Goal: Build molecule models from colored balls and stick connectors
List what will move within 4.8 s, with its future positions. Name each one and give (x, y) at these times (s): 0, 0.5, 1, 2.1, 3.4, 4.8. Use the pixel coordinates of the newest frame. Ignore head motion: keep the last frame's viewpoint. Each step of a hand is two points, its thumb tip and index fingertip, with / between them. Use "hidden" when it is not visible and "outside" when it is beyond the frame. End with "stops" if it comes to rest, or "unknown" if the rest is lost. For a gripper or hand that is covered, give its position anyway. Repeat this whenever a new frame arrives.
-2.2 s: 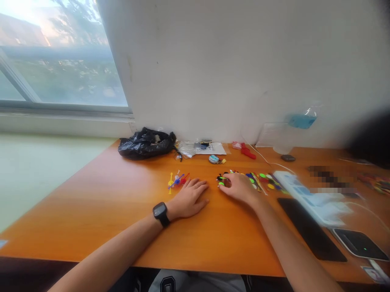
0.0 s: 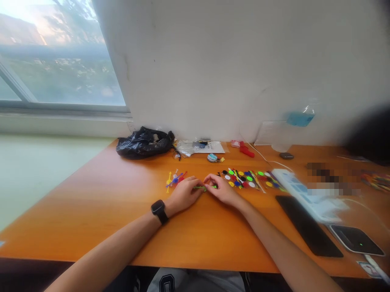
black stick connector: (223, 182) (223, 182) (223, 182) (223, 182) (223, 182) (224, 166)
left hand: (202, 189)/(204, 190) (202, 189)/(203, 191) (202, 189)/(200, 193) (202, 190)/(201, 192) (196, 176)/(199, 173) (198, 178)/(201, 177)
right hand: (204, 185)/(205, 184) (205, 186)/(205, 186) (205, 186)/(204, 187) (204, 187)/(203, 187) (224, 170)/(224, 174) (225, 170)/(226, 170)

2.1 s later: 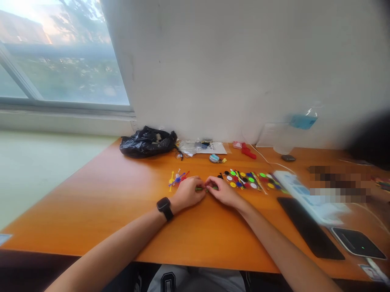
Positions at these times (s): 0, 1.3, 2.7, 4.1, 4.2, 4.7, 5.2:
black stick connector: hidden (225, 182) (227, 166) (219, 175) stops
left hand: (204, 189)/(204, 192) (199, 175)/(201, 173) (201, 178)/(203, 177) (202, 179)/(204, 179) stops
right hand: (207, 187)/(206, 187) (227, 171)/(227, 174) (228, 170)/(228, 171) (222, 176)/(219, 177) stops

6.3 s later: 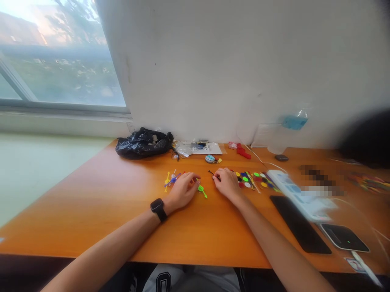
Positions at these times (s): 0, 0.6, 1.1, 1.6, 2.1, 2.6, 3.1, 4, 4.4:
green stick connector: (202, 191) (202, 191) (201, 188) (186, 179) hidden hidden hidden hidden hidden
green disc: (200, 188) (200, 188) (194, 184) (187, 179) hidden hidden hidden hidden hidden
black stick connector: (213, 174) (213, 174) (213, 176) (213, 174) (213, 174) (213, 175) (210, 176) (202, 185) (203, 186)
black disc: (214, 177) (214, 177) (214, 177) (214, 177) (214, 177) (214, 177) (214, 177) (207, 184) (203, 187)
left hand: (198, 182)/(200, 181) (198, 182)/(200, 181) (206, 197)/(207, 192) (191, 179)/(195, 174) (196, 186)/(201, 181) (196, 187)/(201, 184) (197, 186)/(201, 185) (197, 186)/(200, 183) (192, 183)/(194, 180)
right hand: (215, 177)/(215, 180) (215, 176)/(215, 179) (215, 177)/(214, 179) (218, 176)/(215, 178) (216, 175)/(214, 177) (217, 177)/(214, 179) (215, 178)/(213, 178) (203, 186)/(206, 188) (207, 178)/(209, 178)

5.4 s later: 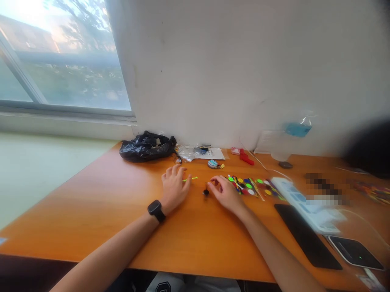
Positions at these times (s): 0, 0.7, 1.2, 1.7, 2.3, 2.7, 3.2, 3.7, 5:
green stick connector: (190, 178) (199, 182) stops
clear plastic bag: (186, 153) (186, 153) (186, 153) (186, 153) (188, 151) (189, 151) (191, 152) (200, 151) (200, 164)
left hand: (189, 176)/(187, 171) (200, 185)/(199, 177) (199, 181)/(200, 178) (196, 161)/(196, 160) (195, 159)/(193, 158) (195, 158)/(190, 161) (194, 158)/(191, 160) (193, 146)/(187, 138) (187, 151)/(186, 156)
right hand: (209, 182)/(210, 183) (200, 193)/(198, 187) (200, 190)/(198, 185) (200, 187)/(197, 187) (201, 187)/(196, 187) (201, 187)/(196, 187) (201, 187)/(196, 188) (211, 179)/(213, 167) (219, 158)/(213, 137)

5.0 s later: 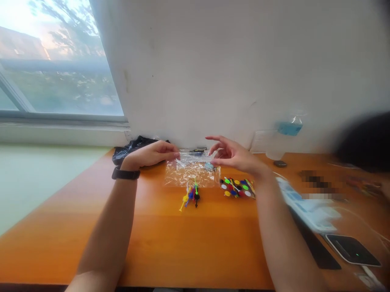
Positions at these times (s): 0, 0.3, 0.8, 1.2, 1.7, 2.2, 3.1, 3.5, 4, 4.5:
green stick connector: (196, 186) (196, 186) (196, 186) (196, 186) (196, 186) (196, 186) (197, 183) (206, 152) (194, 153) (190, 158)
green disc: (196, 187) (196, 187) (196, 187) (196, 187) (196, 187) (196, 187) (197, 183) (206, 153) (195, 152) (191, 157)
clear plastic bag: (193, 171) (187, 178) (187, 184) (186, 175) (188, 170) (172, 173) (173, 173) (177, 169) (182, 163) (186, 161)
left hand: (180, 156)/(180, 161) (179, 166)/(176, 170) (193, 170)/(190, 173) (197, 160)/(194, 165) (194, 181)/(202, 155) (180, 180)/(184, 164) (180, 180)/(186, 165) (186, 175)/(188, 161) (193, 168)/(191, 153) (192, 163)/(192, 149)
right hand: (213, 162)/(206, 140) (205, 176)/(192, 164) (202, 175)/(191, 162) (197, 168)/(192, 150) (197, 163)/(197, 149) (195, 174)/(195, 175) (191, 176)/(190, 173) (210, 144)/(211, 144) (200, 147)/(199, 146) (198, 151)/(192, 149)

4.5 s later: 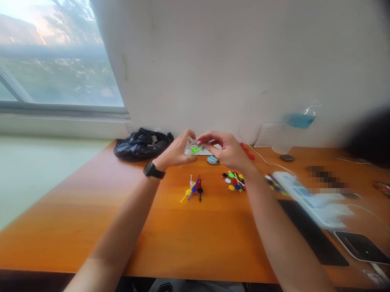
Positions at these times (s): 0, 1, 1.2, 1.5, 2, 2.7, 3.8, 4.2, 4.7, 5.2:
green stick connector: (196, 150) (183, 165) (180, 164) (180, 165) hidden hidden hidden hidden hidden hidden
green disc: (196, 150) (181, 163) (179, 164) (179, 165) (178, 164) hidden (179, 164) hidden hidden hidden
yellow disc-and-stick piece: (188, 192) (188, 192) (188, 192) (186, 194) (181, 172) (199, 146) (180, 164) (179, 164) (180, 165) (185, 168)
blue disc-and-stick piece: (194, 189) (194, 189) (194, 189) (194, 189) (194, 189) (194, 189) (194, 189) (187, 188) (198, 163) (199, 144)
left hand: (196, 157)/(196, 141) (191, 159)/(192, 144) (189, 158)/(188, 145) (190, 158)/(188, 145) (187, 156)/(187, 143) (194, 160)/(197, 144) (187, 156)/(187, 142) (189, 157)/(187, 143) (191, 157)/(189, 143) (194, 161)/(196, 145)
right hand: (203, 143)/(197, 141) (207, 138)/(205, 142) (203, 159)/(203, 162) (192, 196)/(186, 192) (181, 185)/(182, 184) (204, 142)/(201, 143) (195, 181)/(190, 181) (189, 193)/(189, 191) (207, 158)/(208, 156) (203, 142)/(202, 141)

